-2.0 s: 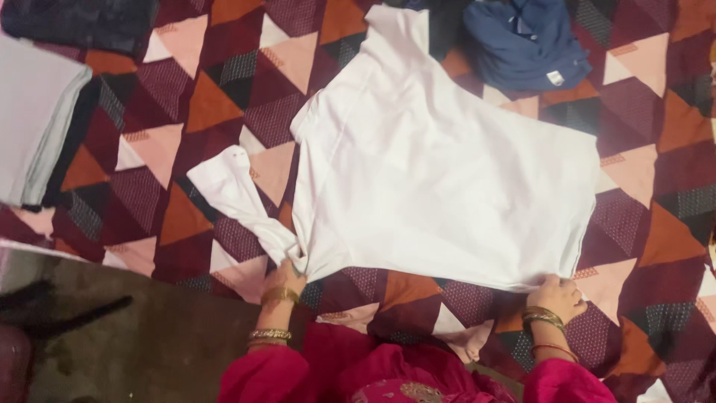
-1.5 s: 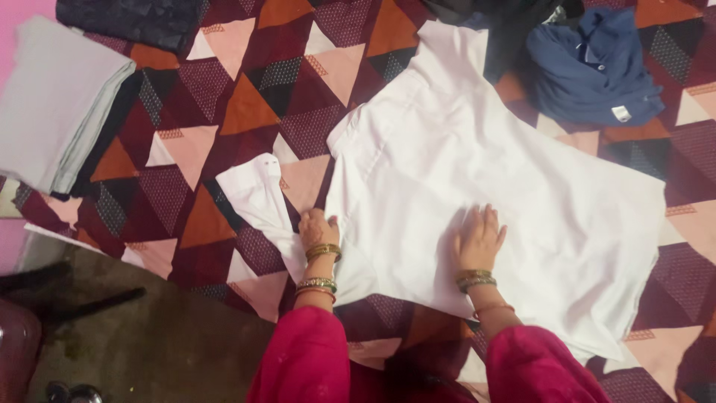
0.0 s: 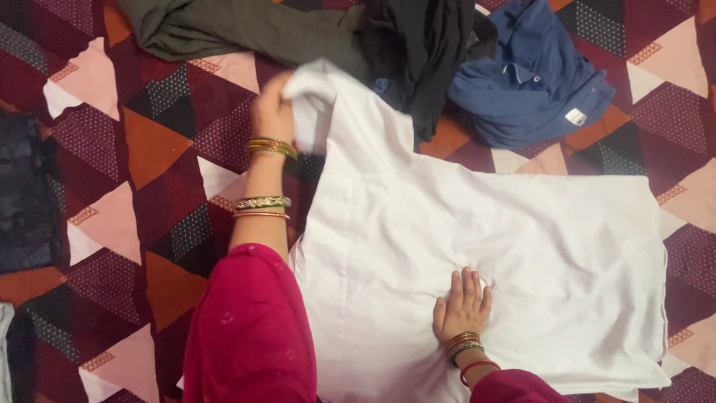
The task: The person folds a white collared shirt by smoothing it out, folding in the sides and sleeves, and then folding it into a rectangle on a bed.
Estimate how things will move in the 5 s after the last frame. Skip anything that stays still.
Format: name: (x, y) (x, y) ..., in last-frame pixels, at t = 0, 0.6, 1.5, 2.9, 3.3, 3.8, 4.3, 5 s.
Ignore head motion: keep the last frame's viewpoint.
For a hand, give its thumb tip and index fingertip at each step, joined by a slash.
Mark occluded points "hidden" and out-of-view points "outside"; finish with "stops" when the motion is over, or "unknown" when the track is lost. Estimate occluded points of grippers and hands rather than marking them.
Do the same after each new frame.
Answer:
white collared shirt: (470, 263) (469, 269) (472, 290) (498, 297) (495, 296) (511, 306) (497, 302) (474, 296)
left hand: (288, 93)/(290, 66) (294, 251)/(295, 251) (311, 348)/(306, 349) outside outside outside (511, 321)/(517, 305) (502, 313)/(496, 304)
right hand: (442, 301)/(458, 272) (444, 297)/(461, 268) (483, 355)/(489, 322) outside outside (713, 367)/outside (663, 351)/(653, 341) (617, 272)/(633, 246)

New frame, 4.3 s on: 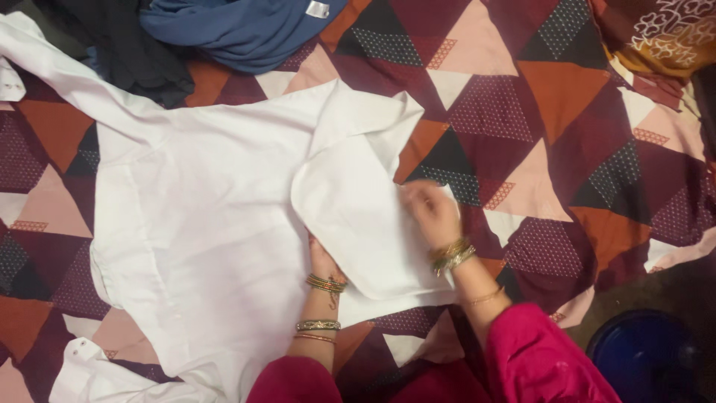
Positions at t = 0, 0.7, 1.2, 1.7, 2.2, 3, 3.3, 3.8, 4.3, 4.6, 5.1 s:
white collared shirt: (263, 213) (258, 217) (262, 212) (270, 211) (271, 209) (284, 210) (280, 212) (280, 207) (281, 209) (274, 208) (281, 212)
left hand: (310, 226)/(333, 210) (314, 223)/(334, 218) (330, 218)/(328, 211) (356, 193)/(357, 176) (375, 197)/(372, 176) (401, 202)/(386, 167) (383, 204)/(361, 170) (380, 203)/(362, 169) (380, 201)/(362, 169) (381, 203)/(362, 170) (380, 207)/(362, 174)
right hand: (412, 195)/(406, 189) (366, 140)/(362, 109) (443, 129)/(447, 137) (434, 194)/(452, 190) (455, 158)/(471, 145) (481, 164)/(484, 156) (460, 100)/(461, 94) (381, 114)/(382, 114) (380, 95)/(374, 64) (388, 48)/(384, 27) (351, 120)/(347, 83)

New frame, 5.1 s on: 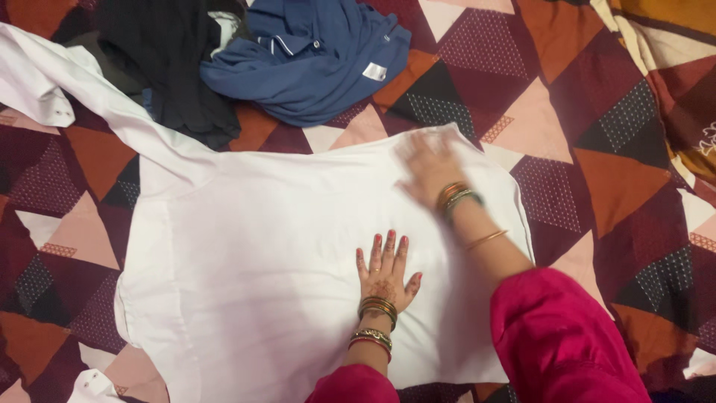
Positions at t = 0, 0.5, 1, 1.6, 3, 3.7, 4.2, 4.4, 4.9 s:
white collared shirt: (319, 269) (321, 269) (315, 274) (311, 281) (271, 267) (287, 262) (300, 257) (304, 249) (297, 263)
left hand: (419, 274)/(403, 238) (419, 280)/(406, 243) (416, 281)/(404, 246) (364, 377)/(366, 355) (170, 221)/(140, 196) (225, 206)/(199, 180) stops
right hand: (400, 186)/(400, 149) (402, 277)/(402, 238) (458, 274)/(481, 243) (486, 324)/(533, 310) (264, 269)/(269, 240) (261, 255)/(265, 228) (310, 184)/(318, 143) (355, 149)/(386, 122) (285, 212)/(292, 175)

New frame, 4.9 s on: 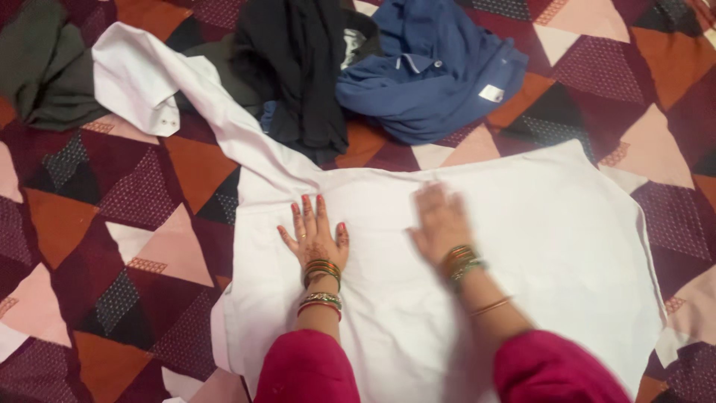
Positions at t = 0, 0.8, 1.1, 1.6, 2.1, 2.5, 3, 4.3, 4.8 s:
white collared shirt: (431, 285) (399, 304) (408, 308) (419, 318) (428, 310) (419, 307) (406, 298) (411, 299) (410, 283)
left hand: (341, 225)/(318, 197) (356, 304)/(331, 272) (434, 391)/(409, 349) outside outside outside (328, 348)/(305, 338) (323, 400)/(303, 391) (429, 369)/(413, 334)
right hand: (411, 231)/(420, 193) (499, 324)/(512, 288) (579, 343)/(609, 318) outside/(529, 372) outside (596, 369)/(596, 365) (584, 325)/(590, 322) (565, 341)/(576, 334) (482, 379)/(483, 335)

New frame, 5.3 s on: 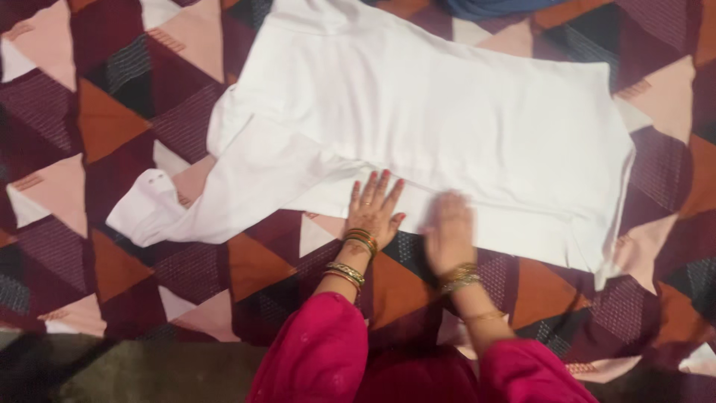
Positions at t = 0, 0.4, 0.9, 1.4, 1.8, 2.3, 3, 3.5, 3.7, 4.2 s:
white collared shirt: (414, 140) (415, 136) (413, 139) (412, 138) (414, 137) (406, 129) (405, 132) (411, 125) (408, 120) (407, 117)
left hand: (403, 214)/(399, 179) (324, 216)/(309, 184) (330, 234)/(321, 220) (333, 221)/(324, 187) (257, 242)/(262, 214) (216, 224)/(214, 207) (260, 153)/(290, 157) (266, 151)/(288, 151) (261, 148)/(282, 146) (258, 153)/(271, 152)
right hand: (430, 227)/(446, 197) (404, 225)/(418, 195) (397, 228)/(411, 198) (394, 227)/(407, 196) (398, 222)/(411, 191) (400, 214)/(410, 185) (406, 260)/(405, 235) (580, 246)/(575, 224) (550, 216)/(542, 207) (635, 290)/(617, 297)

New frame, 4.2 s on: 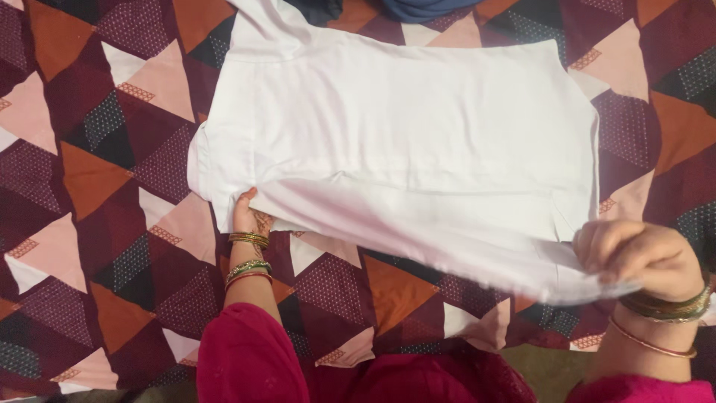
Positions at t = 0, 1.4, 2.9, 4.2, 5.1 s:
white collared shirt: (392, 134) (391, 140) (391, 137) (398, 137) (410, 133)
left hand: (252, 189)/(263, 185) (265, 194)/(275, 193) (289, 211)/(287, 207) (381, 204)/(353, 169) (341, 163)/(325, 146)
right hand: (632, 264)/(618, 273) (449, 179)/(448, 166) (326, 138)/(321, 118) (566, 194)/(553, 198) (550, 198)/(552, 185)

